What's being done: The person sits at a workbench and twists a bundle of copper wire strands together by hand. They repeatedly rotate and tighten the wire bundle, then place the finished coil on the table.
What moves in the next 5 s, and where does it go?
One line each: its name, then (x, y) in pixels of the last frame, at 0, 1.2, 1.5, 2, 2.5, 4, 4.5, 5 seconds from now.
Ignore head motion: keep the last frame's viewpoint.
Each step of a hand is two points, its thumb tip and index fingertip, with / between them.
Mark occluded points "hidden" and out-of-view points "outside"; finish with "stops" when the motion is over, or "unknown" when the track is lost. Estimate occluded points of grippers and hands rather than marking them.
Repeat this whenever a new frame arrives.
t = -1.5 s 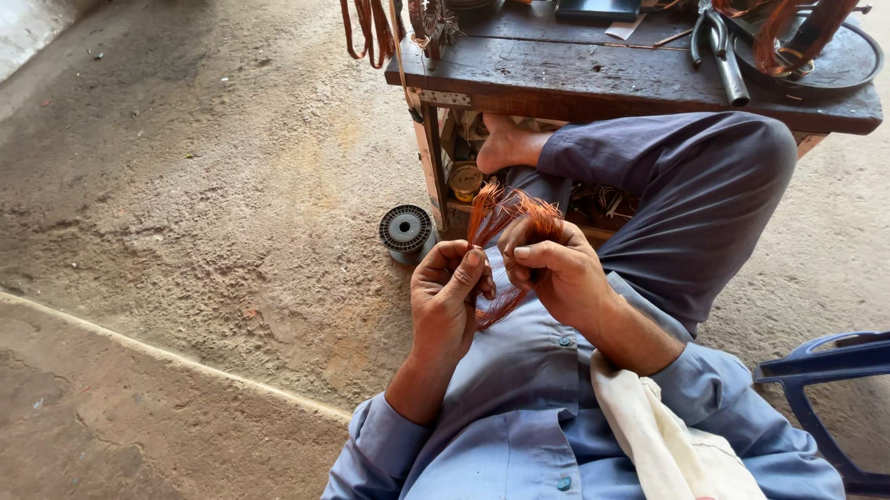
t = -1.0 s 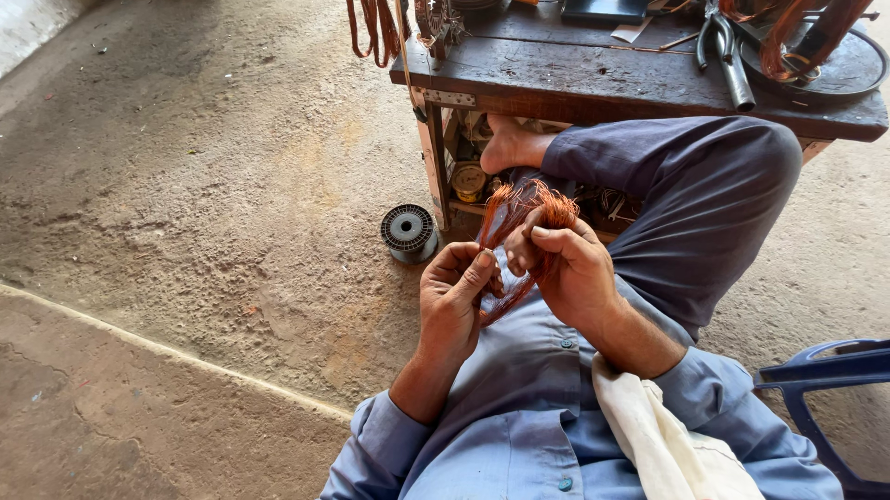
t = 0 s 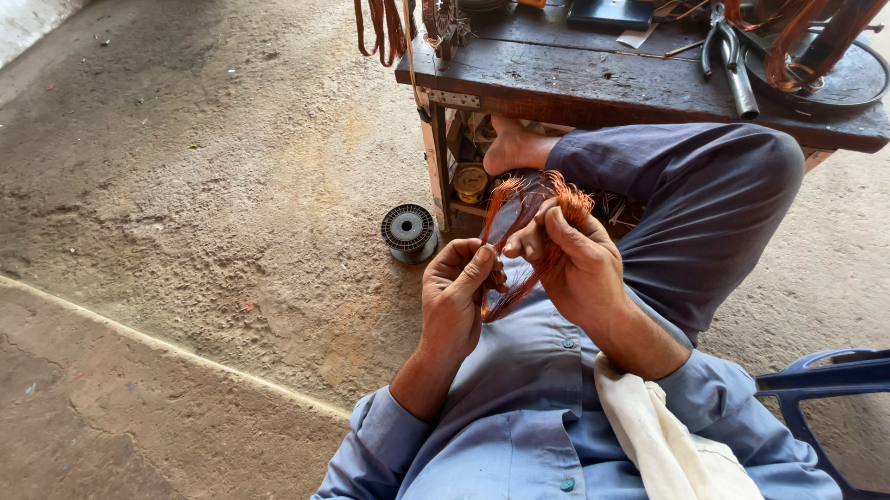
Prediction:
copper wire coil bundle: (530, 199) (619, 159) (652, 148) (667, 137) (671, 135) (599, 174) stops
left hand: (481, 252)/(489, 251) (577, 223)/(578, 217) (621, 220)/(613, 214) (633, 213)/(621, 200) (645, 198)/(643, 186) (576, 202)/(575, 197) stops
right hand: (560, 210)/(542, 218) (647, 166)/(634, 179) (654, 182)/(640, 175) (678, 168)/(670, 173) (663, 177)/(658, 166) (600, 197)/(589, 195) (601, 193)/(594, 194) (595, 199)/(591, 198)

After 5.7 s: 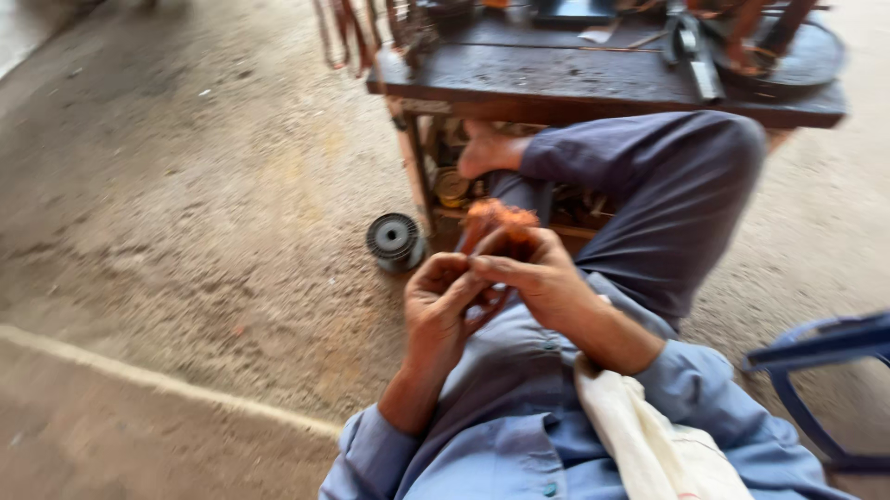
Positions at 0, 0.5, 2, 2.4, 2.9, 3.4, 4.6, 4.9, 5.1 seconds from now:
copper wire coil bundle: (496, 218) (474, 173) (506, 247) (486, 222) (478, 185) (450, 201) (423, 193) (418, 193) (427, 202)
left hand: (469, 272)/(467, 266) (426, 234)/(431, 224) (468, 299)/(478, 287) (451, 268)/(462, 260) (444, 217)/(455, 218) (411, 239)/(422, 240) (388, 229)/(398, 230) (383, 226)/(392, 226) (389, 237)/(398, 236)
right hand: (478, 264)/(474, 262) (473, 189)/(464, 196) (497, 283)/(487, 272) (485, 245)/(479, 241) (481, 205)/(474, 208) (470, 237)/(461, 237) (429, 241)/(427, 223) (426, 238)/(415, 224) (434, 235)/(424, 236)

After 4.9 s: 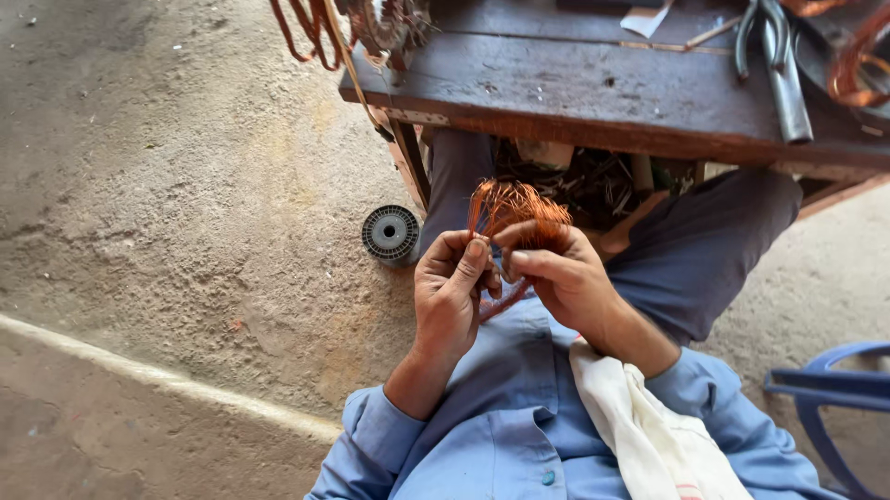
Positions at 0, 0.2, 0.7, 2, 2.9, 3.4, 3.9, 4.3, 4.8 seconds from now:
copper wire coil bundle: (510, 207) (519, 217) (525, 217) (519, 221) (520, 210) stops
left hand: (473, 246)/(481, 244) (476, 254)/(484, 251) (487, 267)/(493, 265) (479, 265)/(480, 261) (476, 254)/(482, 251) (469, 249)/(475, 247) (479, 251)/(480, 246) (462, 245)/(465, 240) (469, 246)/(470, 240)
right hand: (519, 257)/(504, 240) (528, 254)/(516, 255) (526, 244)/(516, 239) (503, 267)/(503, 260) (509, 250)/(503, 238) (523, 232)/(521, 237) (508, 242)/(503, 237) (502, 247)/(502, 247) (503, 243)/(498, 238)

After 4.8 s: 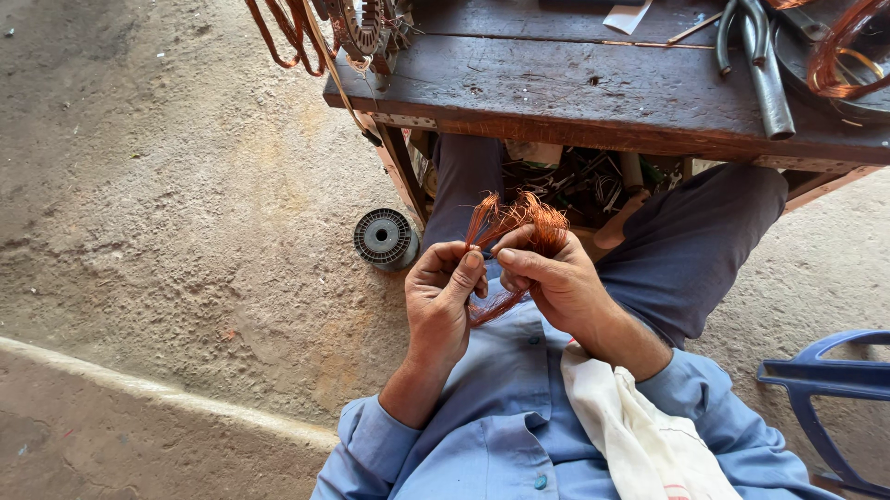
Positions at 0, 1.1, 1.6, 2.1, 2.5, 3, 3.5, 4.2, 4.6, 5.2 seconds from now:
left hand: (471, 259)/(473, 252) (487, 265)/(490, 261) (474, 262)/(479, 259) (487, 266)/(490, 262) (483, 264)/(491, 260) (493, 269)/(499, 263) (482, 264)/(489, 253) (475, 262)/(479, 255) stops
right hand: (507, 255)/(502, 250) (514, 249)/(504, 239) (521, 253)/(515, 251) (512, 251)/(505, 243) (519, 252)/(511, 242) (509, 248)/(506, 245) (530, 242)/(518, 240) (502, 250)/(498, 247) (502, 250)/(494, 247) (514, 244)/(512, 246)

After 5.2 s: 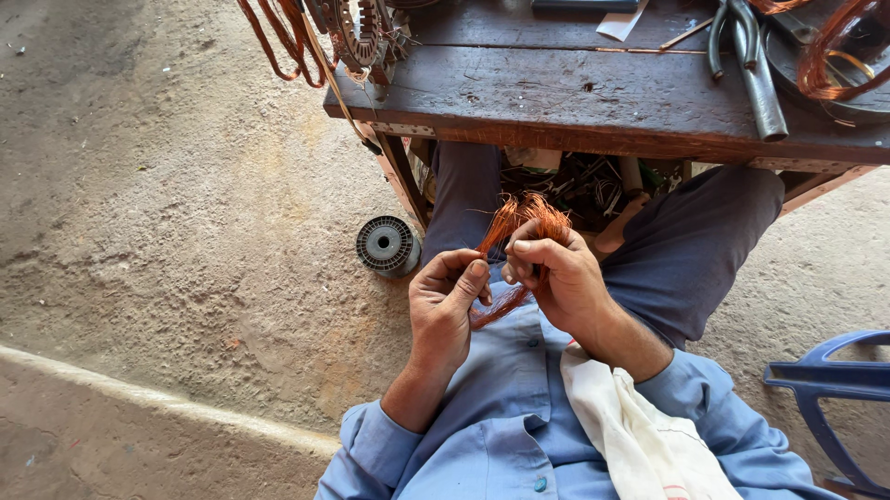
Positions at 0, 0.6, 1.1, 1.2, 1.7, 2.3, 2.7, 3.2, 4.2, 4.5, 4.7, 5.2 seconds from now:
left hand: (479, 267)/(481, 260) (478, 267)/(480, 260) (481, 270)/(483, 262) (477, 268)/(481, 260) (485, 270)/(490, 266) (472, 267)/(477, 260) (472, 265)/(480, 263) (478, 271)/(483, 263) (460, 260)/(465, 256) (465, 263)/(471, 260) stops
right hand: (522, 245)/(520, 247) (508, 257)/(505, 253) (504, 257)/(499, 250) (511, 257)/(506, 253) (518, 247)/(510, 239) (514, 252)/(511, 249) (522, 256)/(512, 250) (505, 258)/(499, 249) (501, 267)/(501, 259) (499, 264)/(492, 252) (510, 268)/(509, 267) (524, 255)/(514, 254)

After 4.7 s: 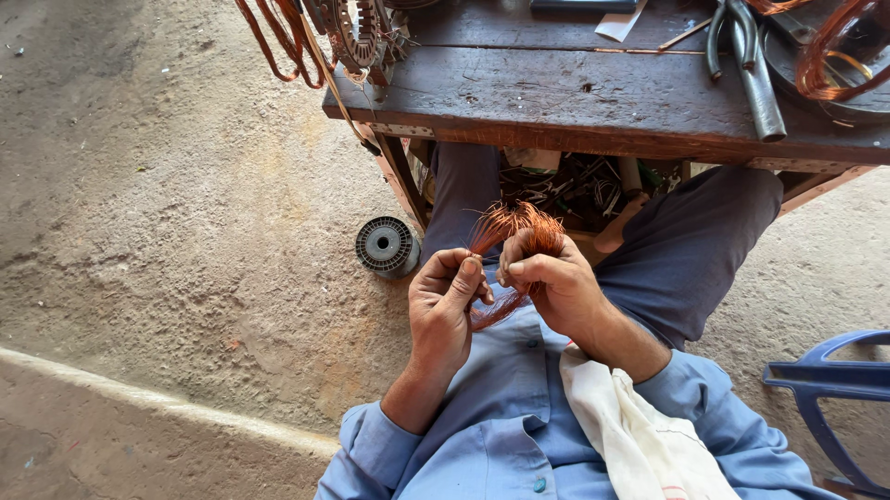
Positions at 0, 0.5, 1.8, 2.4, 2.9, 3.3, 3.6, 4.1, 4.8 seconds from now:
right hand: (516, 267)/(515, 266) (530, 254)/(520, 253) (510, 253)/(506, 248) (511, 258)/(506, 250) (533, 253)/(526, 250) (514, 258)/(508, 245) (514, 255)/(510, 247) (517, 252)/(514, 246) (529, 251)/(512, 242)

